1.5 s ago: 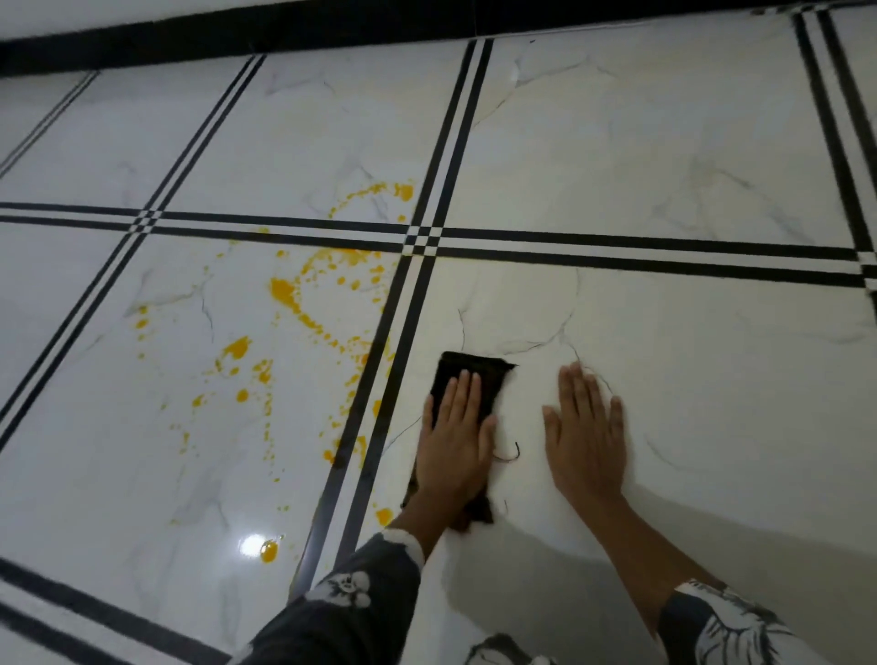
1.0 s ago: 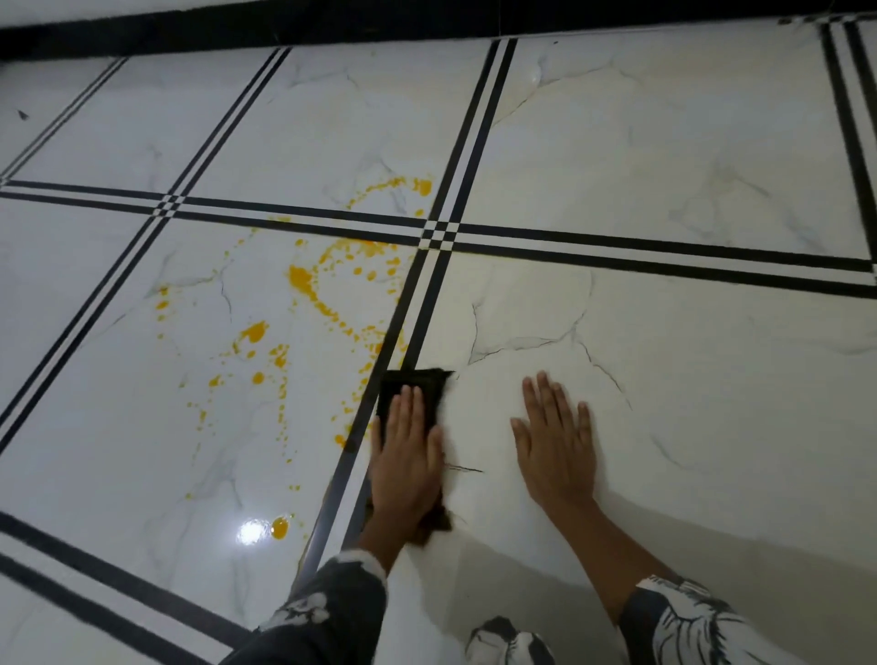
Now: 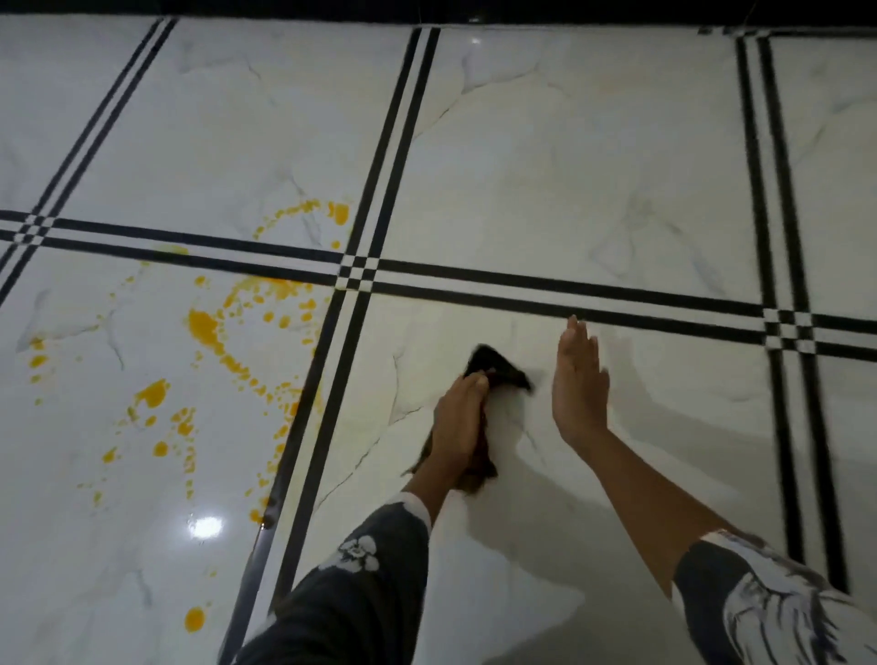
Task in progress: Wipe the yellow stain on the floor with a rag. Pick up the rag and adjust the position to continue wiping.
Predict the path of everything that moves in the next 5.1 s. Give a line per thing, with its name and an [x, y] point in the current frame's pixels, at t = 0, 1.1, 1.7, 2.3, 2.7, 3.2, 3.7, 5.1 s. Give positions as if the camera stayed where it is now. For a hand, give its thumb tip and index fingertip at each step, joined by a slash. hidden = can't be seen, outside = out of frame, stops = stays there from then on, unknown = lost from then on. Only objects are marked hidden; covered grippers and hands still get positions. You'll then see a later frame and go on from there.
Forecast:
dark brown plaid rag: [476, 414] hidden hidden hidden hidden outside [75, 531] [55, 346]

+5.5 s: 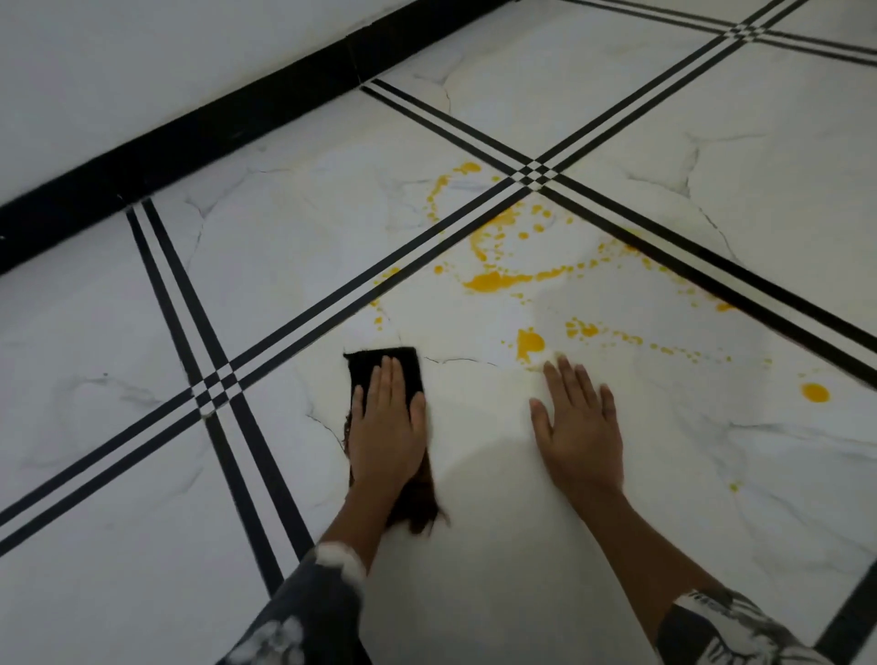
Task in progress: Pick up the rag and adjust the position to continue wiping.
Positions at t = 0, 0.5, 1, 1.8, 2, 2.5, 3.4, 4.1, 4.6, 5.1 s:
dark brown plaid rag: [389, 436] [467, 409] [437, 330] [428, 300] [403, 296] [434, 267] [441, 191] [474, 236] [453, 279] [481, 321]
left hand: [414, 392]/[387, 358] [331, 331]/[310, 312] [334, 307]/[311, 288] [337, 302]/[310, 287] [337, 304]/[310, 288] [334, 296]/[309, 285] [380, 209]/[361, 201] [381, 219]/[361, 204] [379, 220]/[360, 205] [405, 263]/[390, 244]
right hand: [537, 400]/[550, 369] [449, 357]/[466, 356] [400, 299]/[409, 296] [393, 276]/[409, 262] [363, 278]/[371, 270] [400, 254]/[408, 239] [414, 180]/[410, 170] [448, 217]/[461, 203] [423, 258]/[434, 243] [454, 287]/[463, 279]

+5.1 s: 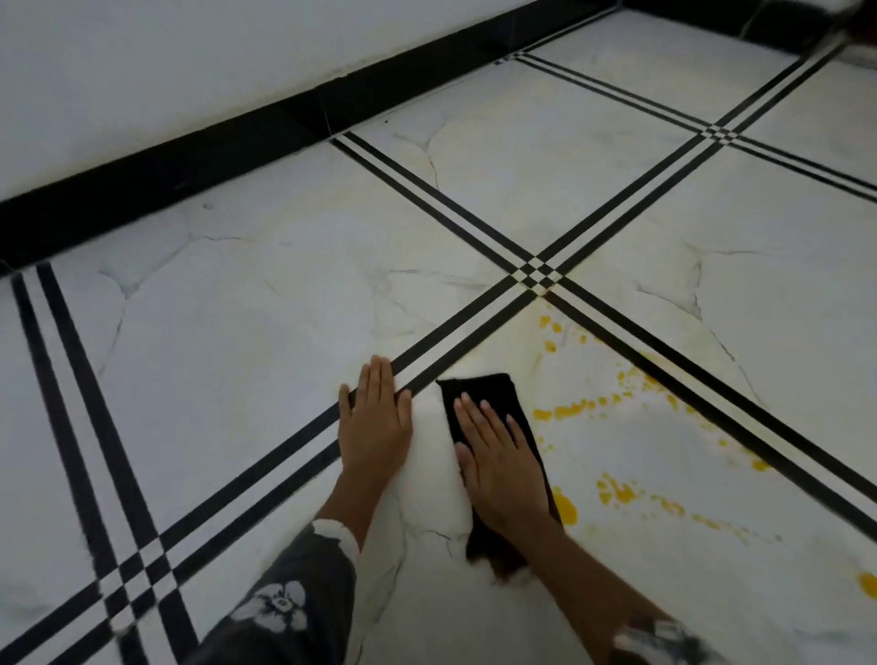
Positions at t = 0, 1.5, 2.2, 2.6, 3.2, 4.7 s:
dark brown plaid rag: [496, 470] [688, 591] outside outside [849, 538] [675, 433]
left hand: [401, 391]/[378, 358] [591, 456]/[560, 408] [643, 492]/[618, 438] [645, 493]/[614, 441] [653, 497]/[616, 439] [561, 386]/[517, 353]
right hand: [466, 431]/[468, 407] [663, 540]/[654, 507] [732, 634]/[733, 580] outside [821, 493]/[843, 463] [656, 405]/[636, 364]

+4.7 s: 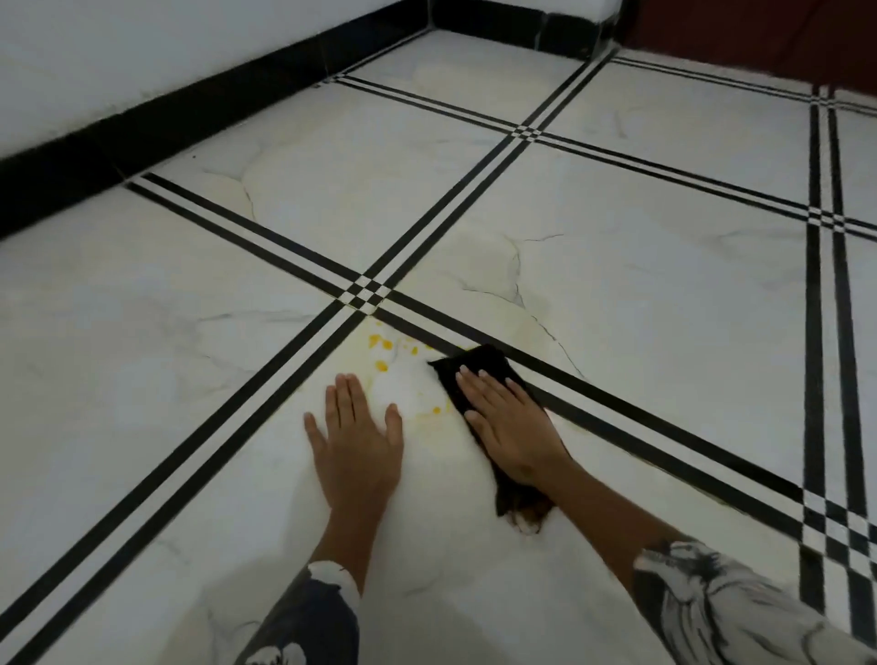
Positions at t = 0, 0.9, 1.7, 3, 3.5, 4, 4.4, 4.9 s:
dark brown plaid rag: [502, 429] [441, 371] [393, 357] [668, 481] [378, 378] [328, 555] [366, 535] [512, 519]
left hand: [389, 408]/[347, 382] [331, 370]/[289, 345] [333, 372]/[293, 349] [338, 388]/[298, 364] [314, 393]/[297, 367] [216, 472]/[188, 435] [217, 469]/[190, 435] [241, 484]/[217, 457]
right hand: [472, 408]/[462, 366] [412, 345]/[420, 308] [360, 347]/[352, 317] [645, 438]/[672, 409] [343, 362]/[348, 328] [277, 553]/[274, 522] [313, 523]/[325, 473] [476, 495]/[484, 439]

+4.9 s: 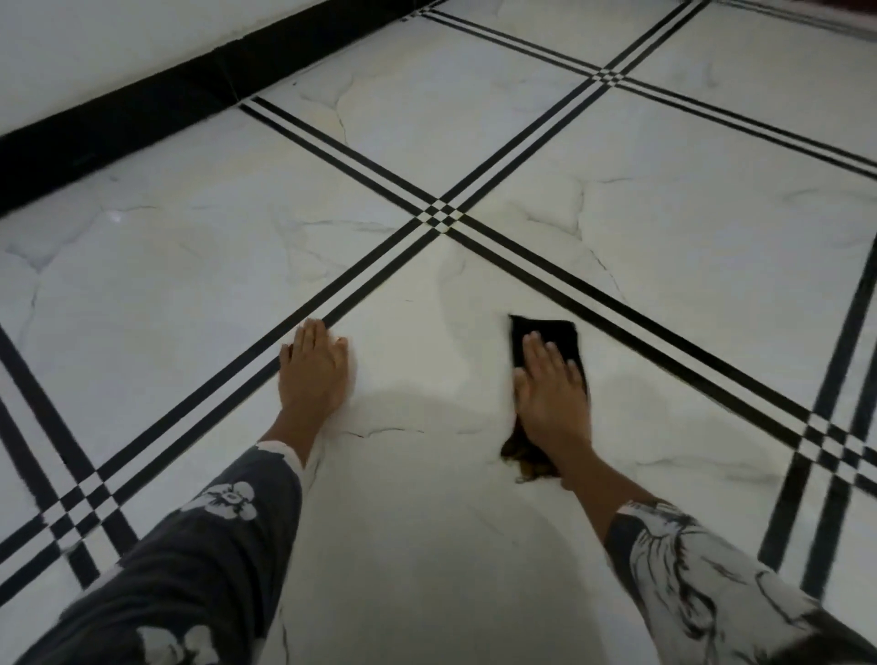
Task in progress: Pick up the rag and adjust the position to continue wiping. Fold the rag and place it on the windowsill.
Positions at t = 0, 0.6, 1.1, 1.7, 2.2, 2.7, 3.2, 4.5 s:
dark brown plaid rag: [547, 396] [554, 448] [568, 317] hidden hidden hidden hidden hidden
left hand: [338, 345]/[319, 326] [529, 348]/[527, 348] [596, 265]/[577, 270] unknown
right hand: [521, 370]/[531, 337] [527, 403]/[550, 378] [625, 234]/[584, 268] unknown

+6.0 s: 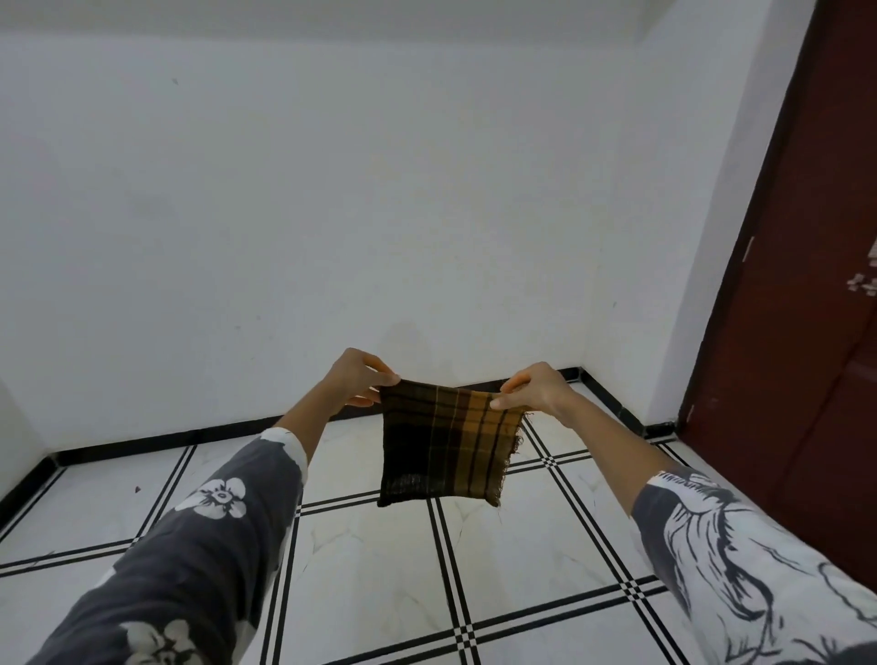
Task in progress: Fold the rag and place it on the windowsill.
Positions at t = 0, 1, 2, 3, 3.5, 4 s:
dark brown plaid rag: [447, 443] [448, 535] [452, 460] [450, 492] [507, 583] outside
left hand: [400, 379]/[393, 381] [395, 446]/[430, 498] [396, 468]/[407, 438] [446, 492]/[444, 489] [533, 547]/[528, 553] outside
right hand: [490, 407]/[499, 396] [495, 446]/[467, 495] [498, 445]/[485, 415] [457, 425]/[455, 434] [596, 530]/[604, 548] outside

